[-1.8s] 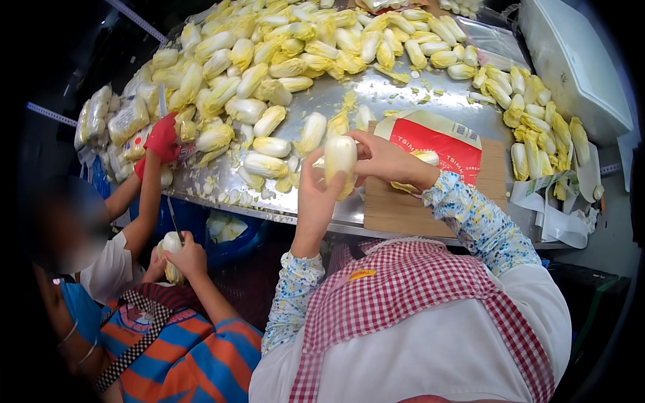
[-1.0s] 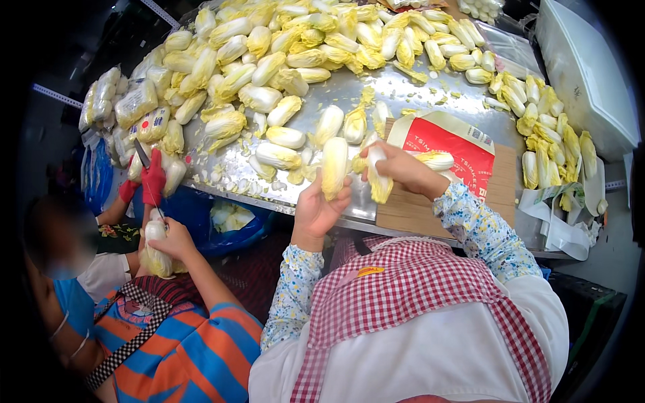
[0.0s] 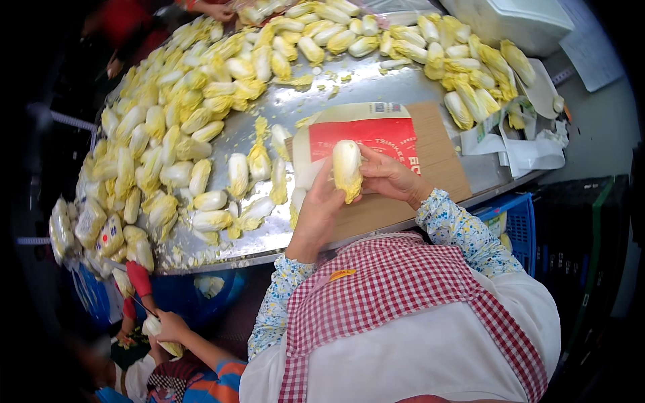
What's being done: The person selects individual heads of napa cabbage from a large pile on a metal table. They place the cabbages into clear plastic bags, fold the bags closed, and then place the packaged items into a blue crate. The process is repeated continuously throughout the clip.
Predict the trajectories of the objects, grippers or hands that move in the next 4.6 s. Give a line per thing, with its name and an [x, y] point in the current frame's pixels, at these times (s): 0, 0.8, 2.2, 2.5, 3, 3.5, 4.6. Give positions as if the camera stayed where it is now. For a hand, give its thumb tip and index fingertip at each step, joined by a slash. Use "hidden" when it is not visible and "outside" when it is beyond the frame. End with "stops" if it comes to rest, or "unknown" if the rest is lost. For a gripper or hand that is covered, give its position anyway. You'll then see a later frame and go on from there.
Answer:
small napa cabbage head: [347, 169] [351, 180] [364, 188] [313, 153] [349, 137] [399, 158] [391, 158]
small napa cabbage head: [345, 159] [345, 159] [348, 172] [334, 153] [364, 144] [389, 137] hidden
small napa cabbage head: hidden hidden [286, 71] [342, 80] [388, 152] [392, 183] hidden
left hand: [347, 189]/[335, 156] [310, 175]/[309, 167] [367, 200]/[357, 178] [307, 146]/[322, 141] [349, 128]/[352, 126] [397, 168]/[399, 140] [383, 156]/[391, 131]
right hand: [362, 165]/[342, 148] [448, 108]/[440, 103] [276, 67]/[286, 73] [346, 76]/[339, 70] [389, 150]/[384, 141] [393, 180]/[390, 176] [399, 181]/[391, 155]

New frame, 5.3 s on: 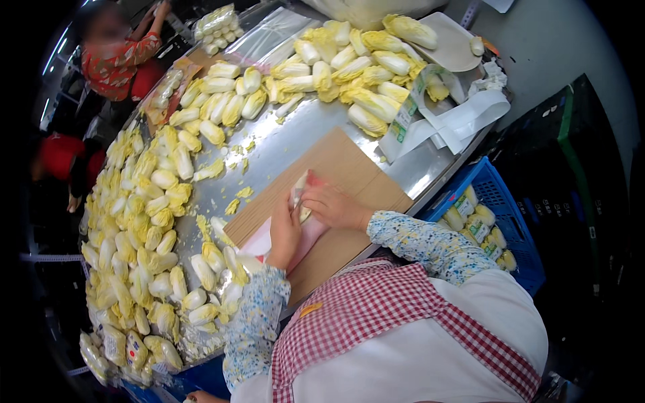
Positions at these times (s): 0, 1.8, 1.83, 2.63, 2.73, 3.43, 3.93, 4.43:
small napa cabbage head: [301, 201] [313, 206] [313, 207] hidden hidden [315, 248] [297, 229] [289, 216]
red and cream printed plastic sheet: [294, 222] [301, 223] [301, 225] [242, 254] [251, 261] [310, 263] [297, 252] [292, 242]
clear plastic bag: hidden [317, 103] [323, 108] [319, 183] [317, 188] [319, 172] [318, 180] [293, 176]
left hand: [301, 208]/[293, 196] [333, 232]/[327, 212] [335, 236]/[328, 214] [243, 252]/[225, 225] [246, 261]/[234, 231] [321, 282]/[326, 259] [312, 254]/[306, 233] [314, 243]/[306, 223]
right hand: [314, 216]/[304, 204] [349, 137]/[347, 129] [359, 152]/[357, 144] [327, 212]/[330, 203] [318, 221]/[323, 210] [325, 209]/[326, 204] [331, 208]/[323, 201] [310, 201]/[307, 197]

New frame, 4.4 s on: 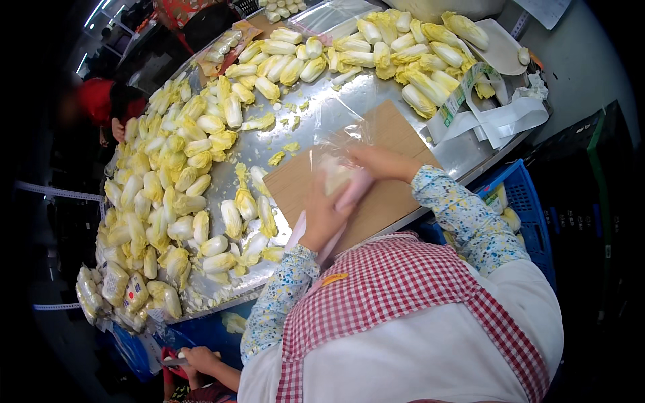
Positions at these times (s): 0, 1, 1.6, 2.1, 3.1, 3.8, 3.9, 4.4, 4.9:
small napa cabbage head: [334, 173] hidden hidden hidden hidden hidden hidden [355, 192] [434, 139]
small napa cabbage head: hidden hidden hidden hidden hidden hidden hidden [334, 191] [407, 130]
small napa cabbage head: hidden hidden hidden hidden hidden hidden hidden [374, 192] [456, 149]
red and cream printed plastic sheet: [331, 199] [324, 197] [302, 188] [290, 190] [309, 166] [357, 173] [356, 166] [253, 81] [354, 167]
clear plastic bag: [345, 136] [333, 128] [299, 119] [283, 147] [309, 163] [353, 161] [356, 162] [349, 183] [424, 137]
left hand: [352, 205]/[349, 183] [335, 185]/[323, 165] [291, 158]/[297, 149] [281, 161]/[285, 148] [309, 151]/[309, 138] [356, 147]/[330, 144] [356, 126]/[340, 126] [181, 9]/outside [310, 204]/[322, 189]
right hand: [357, 162]/[354, 159] [362, 159]/[362, 139] [325, 137]/[325, 112] [300, 171]/[290, 164] [322, 241]/[314, 230] [366, 183]/[366, 157] [369, 187]/[368, 153] [360, 176]/[355, 173] [460, 91]/[447, 95]

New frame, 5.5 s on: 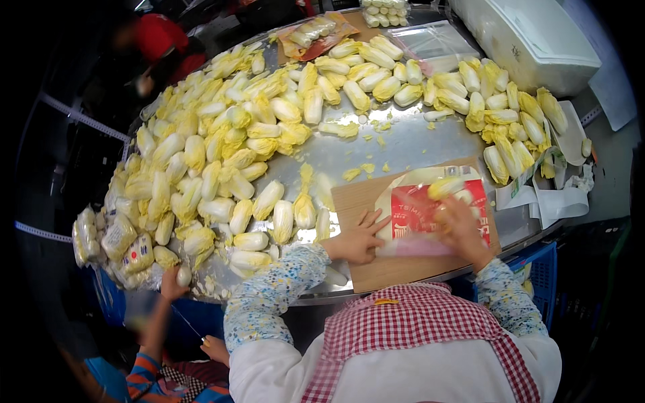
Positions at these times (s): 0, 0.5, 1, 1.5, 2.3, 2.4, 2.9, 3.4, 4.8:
small napa cabbage head: [456, 201] [437, 219] [437, 219] [437, 219] [429, 222] [427, 223] [429, 219] [425, 220] [432, 215]
small napa cabbage head: [446, 187] [428, 200] [428, 200] [428, 200] [418, 196] [415, 195] [419, 190] [417, 188] [412, 188]
small napa cabbage head: [481, 234] [446, 233] [446, 233] [446, 233] [438, 235] [437, 235] [435, 233] [431, 234] [443, 227]
red and cream printed plastic sheet: [431, 214] [417, 227] stops
clear plastic bag: [448, 204] [429, 223] [429, 220] [429, 221] [418, 221] [415, 221] [409, 219] [404, 217] [404, 221]
small napa cabbage head: [356, 96] [352, 90] [337, 114] [379, 238] [415, 218] [419, 216] [425, 208] [430, 203] [422, 203]
left hand: [373, 261]/[382, 251] [371, 98]/[354, 83] [323, 109]/[343, 107] [378, 243]/[373, 223] [414, 228]/[411, 208] [416, 227]/[415, 207] [420, 221]/[419, 199] [414, 217]/[427, 196] [397, 199]/[394, 202]
right hand: [442, 232]/[441, 209] [385, 247]/[397, 238] [395, 247]/[399, 241] [396, 241]/[394, 235] [447, 192]/[447, 199] [441, 194]/[442, 201] [442, 192]/[443, 194] [440, 193]/[441, 189] [428, 243]/[415, 246]

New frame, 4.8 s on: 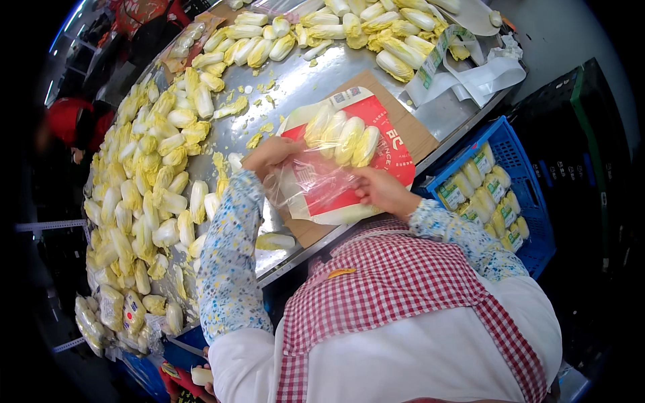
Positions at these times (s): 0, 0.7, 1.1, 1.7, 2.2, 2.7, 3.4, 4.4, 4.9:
small napa cabbage head: [349, 140] [340, 124] [337, 135] [337, 135] [337, 135] [337, 135] [339, 143] [338, 137] [336, 149]
small napa cabbage head: [317, 124] [305, 144] [307, 152] [307, 152] [307, 152] [307, 152] [307, 161] hidden hidden
small napa cabbage head: [366, 146] [359, 113] [351, 126] [351, 126] [351, 126] [351, 126] [354, 134] [353, 132] hidden
clear plastic bag: [328, 159] [340, 149] [337, 159] [337, 160] [338, 158] [339, 156] [331, 150] [330, 139] [327, 150]
small napa cabbage head: [333, 133] [323, 134] [322, 144] [322, 144] [322, 144] [322, 144] [324, 152] [322, 143] hidden
left hand: [306, 141]/[307, 146] [316, 170]/[327, 172] [334, 215]/[345, 214] [338, 218]/[351, 218] [329, 232]/[342, 231] [321, 207]/[327, 188] [294, 174]/[299, 179] [328, 157]/[313, 123] [326, 167]/[310, 131]
right hand: [355, 167]/[346, 176] [382, 134]/[370, 137] [384, 159]/[384, 145] [355, 233]/[354, 227] [445, 256]/[450, 259] [387, 163]/[375, 155] [367, 126]/[366, 131] [359, 130]/[366, 142] [336, 130]/[335, 123]

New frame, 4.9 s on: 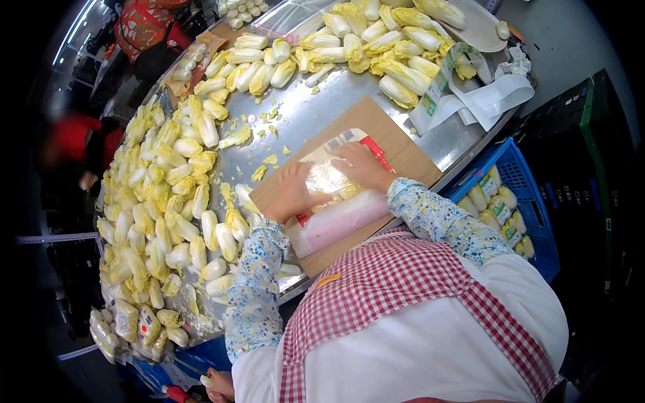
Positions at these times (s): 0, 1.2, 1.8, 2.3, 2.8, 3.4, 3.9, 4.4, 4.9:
red and cream printed plastic sheet: [338, 193] [338, 193] [338, 193] [308, 197] [303, 202] [290, 194] stops
clear plastic bag: [329, 181] [423, 157] [477, 178] hidden hidden hidden hidden hidden hidden
small napa cabbage head: [208, 128] [208, 128] [208, 128] [208, 128] [208, 128] [211, 126] [195, 202] [196, 189] [201, 219]
small napa cabbage head: hidden hidden hidden hidden hidden [192, 133] [188, 147] [203, 174] [211, 208]
left hand: [328, 200]/[311, 163] [436, 207]/[409, 152] [381, 164]/[372, 143] [330, 227]/[326, 215] [334, 247]/[323, 228] [267, 221]/[253, 210] [194, 208]/[206, 193] [186, 201]/[196, 182] [193, 230]/[204, 206]
right hand: [336, 163]/[335, 155] [456, 185]/[456, 162] [490, 176]/[495, 184] [349, 179]/[334, 168] [305, 169]/[300, 156] [208, 141]/[219, 123] [193, 157]/[187, 133] [205, 183]/[208, 167] [213, 119]/[218, 100]

